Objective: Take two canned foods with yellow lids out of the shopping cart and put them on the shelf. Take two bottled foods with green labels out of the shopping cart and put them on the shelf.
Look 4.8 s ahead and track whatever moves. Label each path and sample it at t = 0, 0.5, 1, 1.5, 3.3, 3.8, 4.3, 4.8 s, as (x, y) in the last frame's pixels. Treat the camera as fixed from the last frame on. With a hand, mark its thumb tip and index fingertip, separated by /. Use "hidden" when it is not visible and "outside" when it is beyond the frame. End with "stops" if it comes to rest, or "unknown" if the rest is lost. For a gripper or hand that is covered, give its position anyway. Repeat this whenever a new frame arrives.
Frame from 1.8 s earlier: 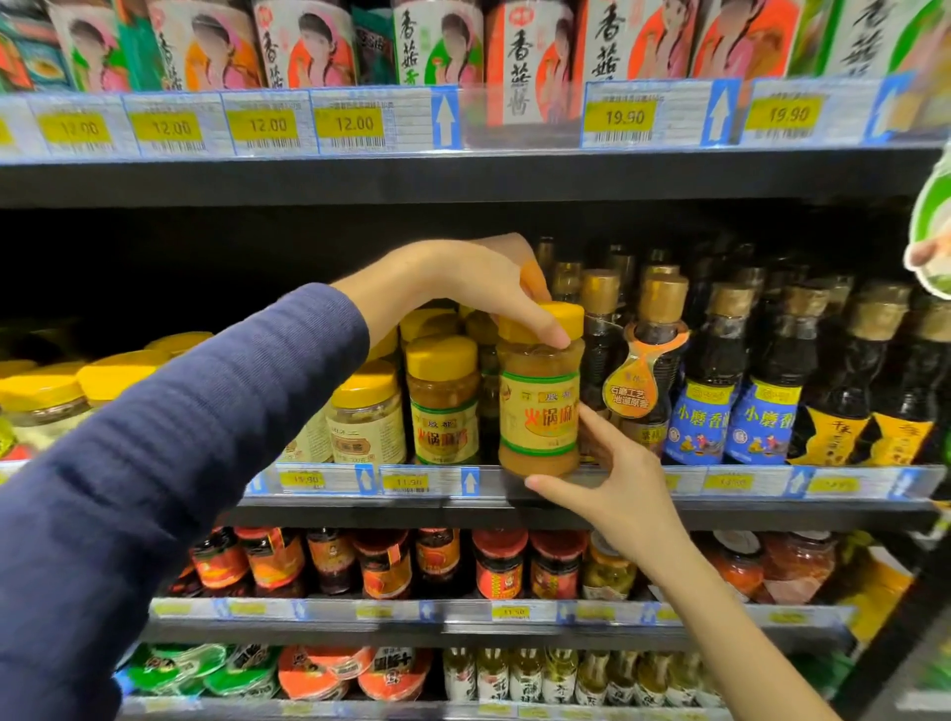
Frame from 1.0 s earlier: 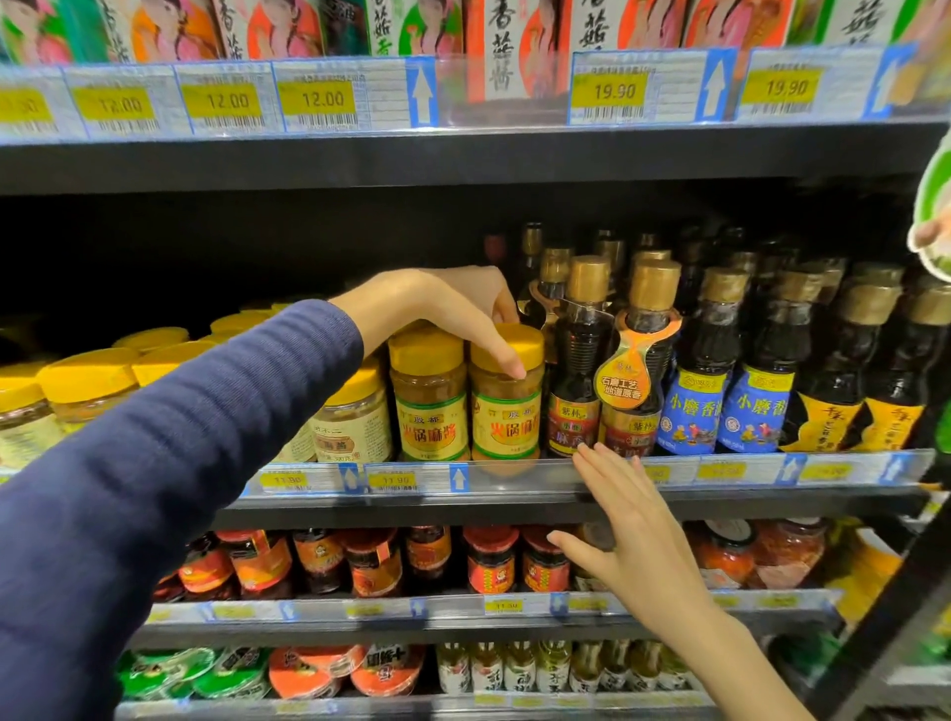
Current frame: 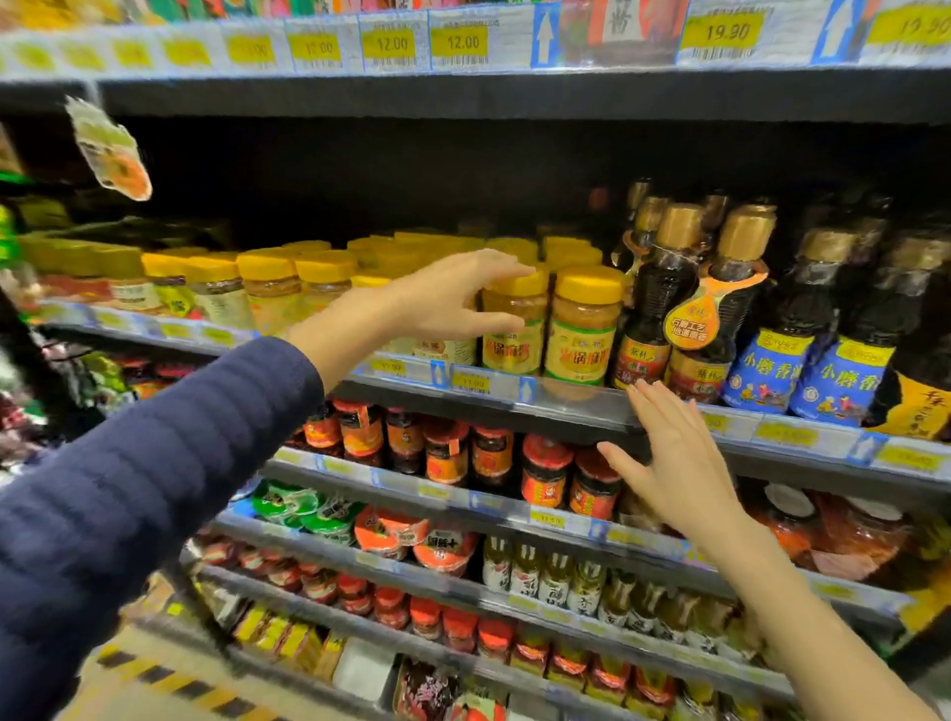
left hand: (526, 319)/(534, 264) (137, 495)/(134, 406) outside outside unknown
right hand: (598, 440)/(625, 376) (376, 445)/(377, 363) outside outside outside outside outside outside

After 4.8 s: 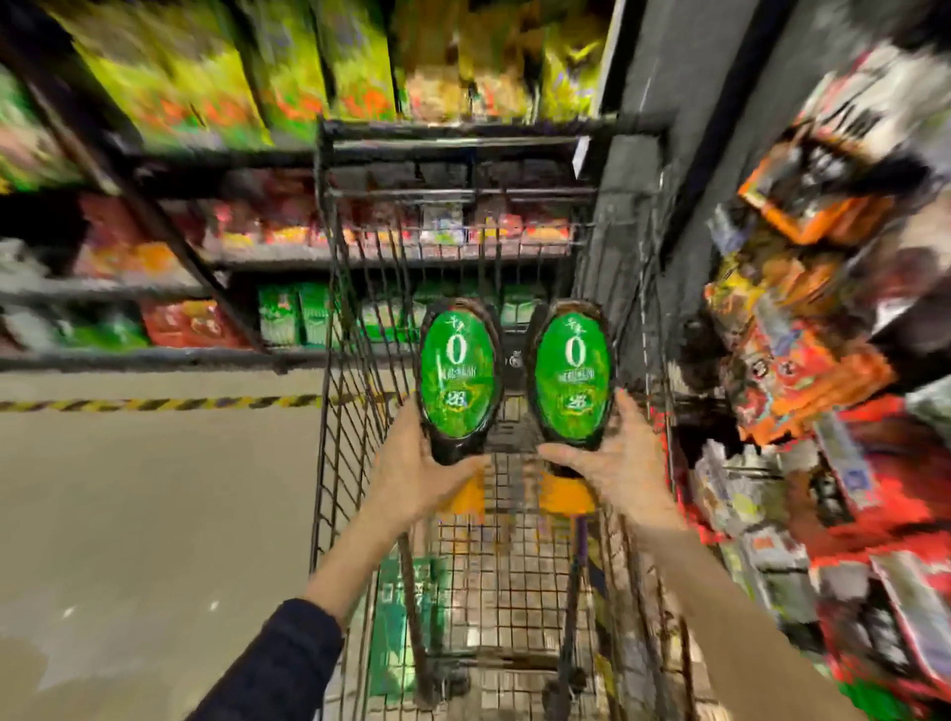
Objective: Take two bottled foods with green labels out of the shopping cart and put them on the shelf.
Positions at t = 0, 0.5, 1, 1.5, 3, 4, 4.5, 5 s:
green-labeled oyster sauce squeeze bottle: (458, 391) (599, 148) hidden hidden hidden hidden hidden hidden
green-labeled oyster sauce squeeze bottle: (571, 388) outside hidden hidden hidden hidden hidden hidden
left hand: (504, 461)/(449, 396) (640, 350)/(539, 124) unknown
right hand: (536, 454)/(579, 395) (847, 392)/outside unknown

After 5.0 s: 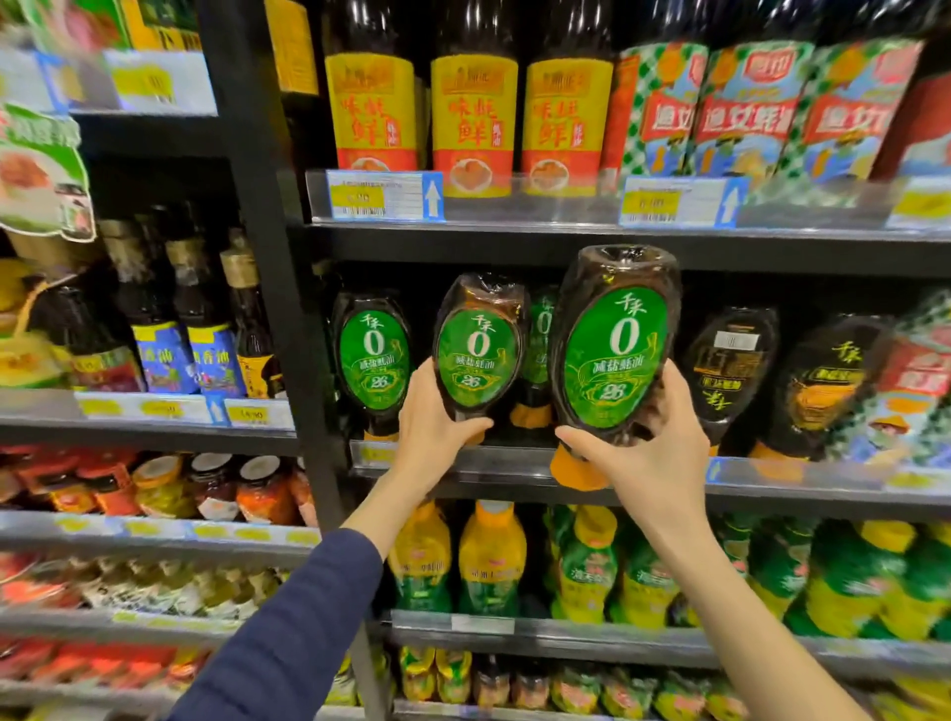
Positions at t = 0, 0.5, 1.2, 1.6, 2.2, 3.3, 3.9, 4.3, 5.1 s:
green-labeled oyster sauce squeeze bottle: (478, 354) (470, 365) (459, 369) stops
green-labeled oyster sauce squeeze bottle: (614, 358) (607, 365) (563, 360) (551, 351) (541, 364) (536, 369) (538, 368) (538, 369) (534, 377)
left hand: (496, 418)/(448, 358) (491, 425)/(437, 390) (486, 423)/(429, 402) (485, 423)/(426, 404) (484, 419)/(425, 415) (471, 425)/(443, 407) (546, 420)/(503, 401) (527, 422)/(498, 406) (465, 417)/(426, 400)
right hand: (556, 430)/(638, 348) (551, 434)/(635, 355) (516, 414)/(595, 359) (508, 395)/(591, 349) (504, 403)/(574, 364) (552, 366)/(586, 332) (559, 338)/(549, 287) (555, 337)/(550, 276) (476, 312)/(464, 282)

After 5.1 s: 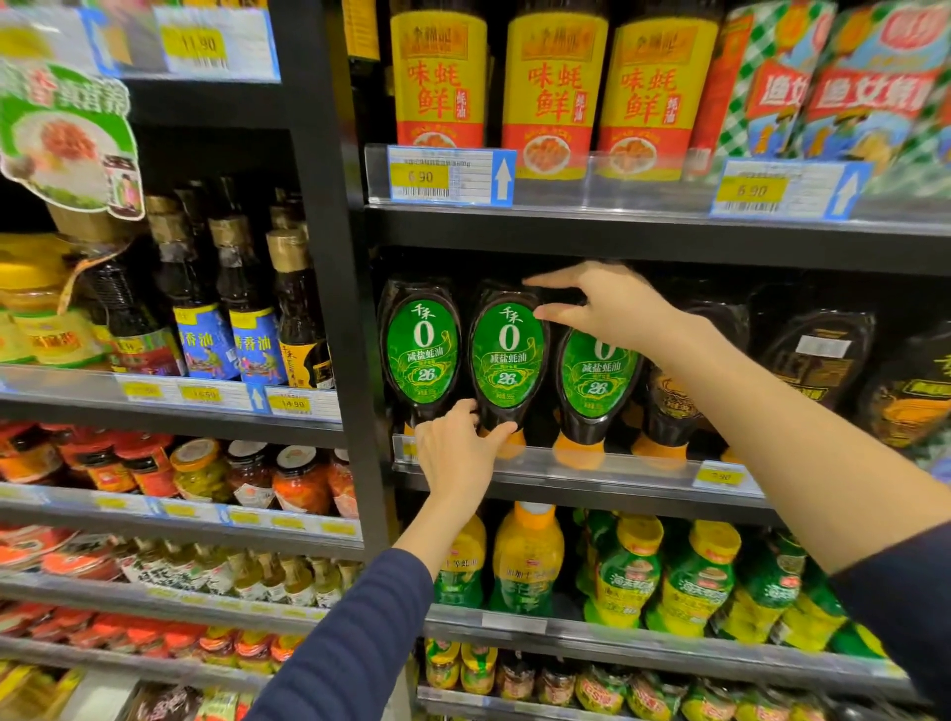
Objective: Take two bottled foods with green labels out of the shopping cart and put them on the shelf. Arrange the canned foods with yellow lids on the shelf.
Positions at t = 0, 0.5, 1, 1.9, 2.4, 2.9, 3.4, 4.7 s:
yellow-lidded hotpot sauce jar with green-edged label: (48, 308) (48, 308) (48, 308) (48, 308) (48, 308) (48, 308) (38, 315) outside
left hand: (513, 415)/(470, 395) (513, 415)/(475, 398) (501, 433)/(466, 394) outside outside outside outside outside
right hand: (535, 306)/(521, 272) (534, 307)/(523, 271) (540, 321)/(543, 271) (25, 534)/(70, 436) outside outside (10, 303)/(31, 251) outside

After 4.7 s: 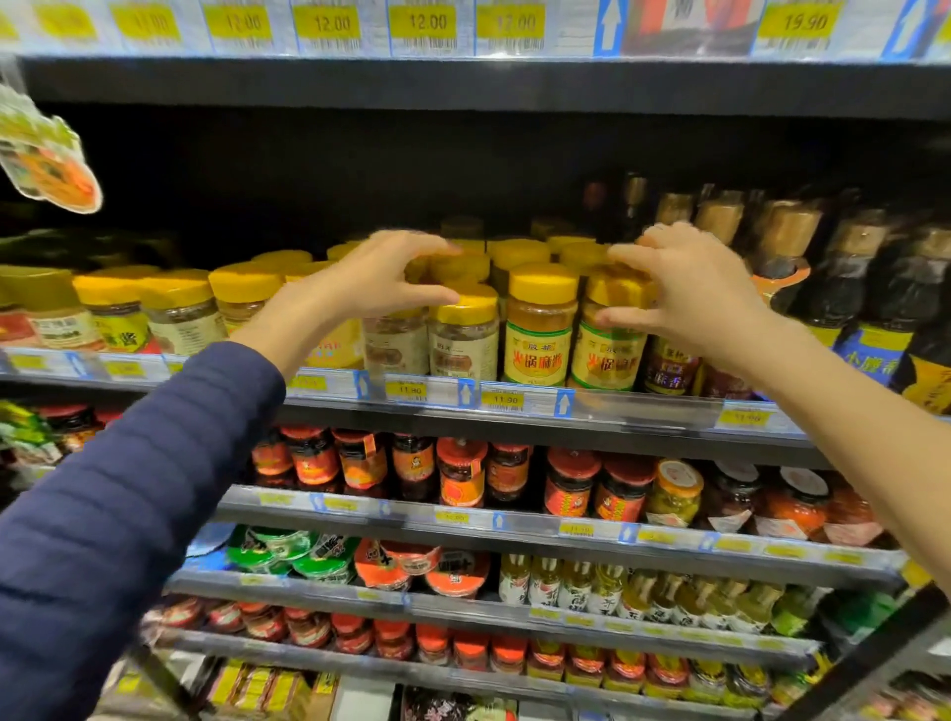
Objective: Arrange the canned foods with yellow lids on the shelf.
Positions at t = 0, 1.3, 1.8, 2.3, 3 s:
yellow-lidded hotpot sauce jar with green-edged label: (611, 334) (584, 323) stops
yellow-lidded peanut butter jar with yellow label: (333, 332) (333, 332) (333, 332) (319, 318) (319, 317)
left hand: (460, 294)/(459, 244) (390, 329)/(400, 280) (280, 268)/(294, 234) (244, 316)/(257, 269) (254, 312)/(256, 260)
right hand: (594, 310)/(606, 245) (467, 323)/(463, 291) (343, 288)/(354, 239) (293, 304)/(310, 259) (290, 307)/(312, 264)

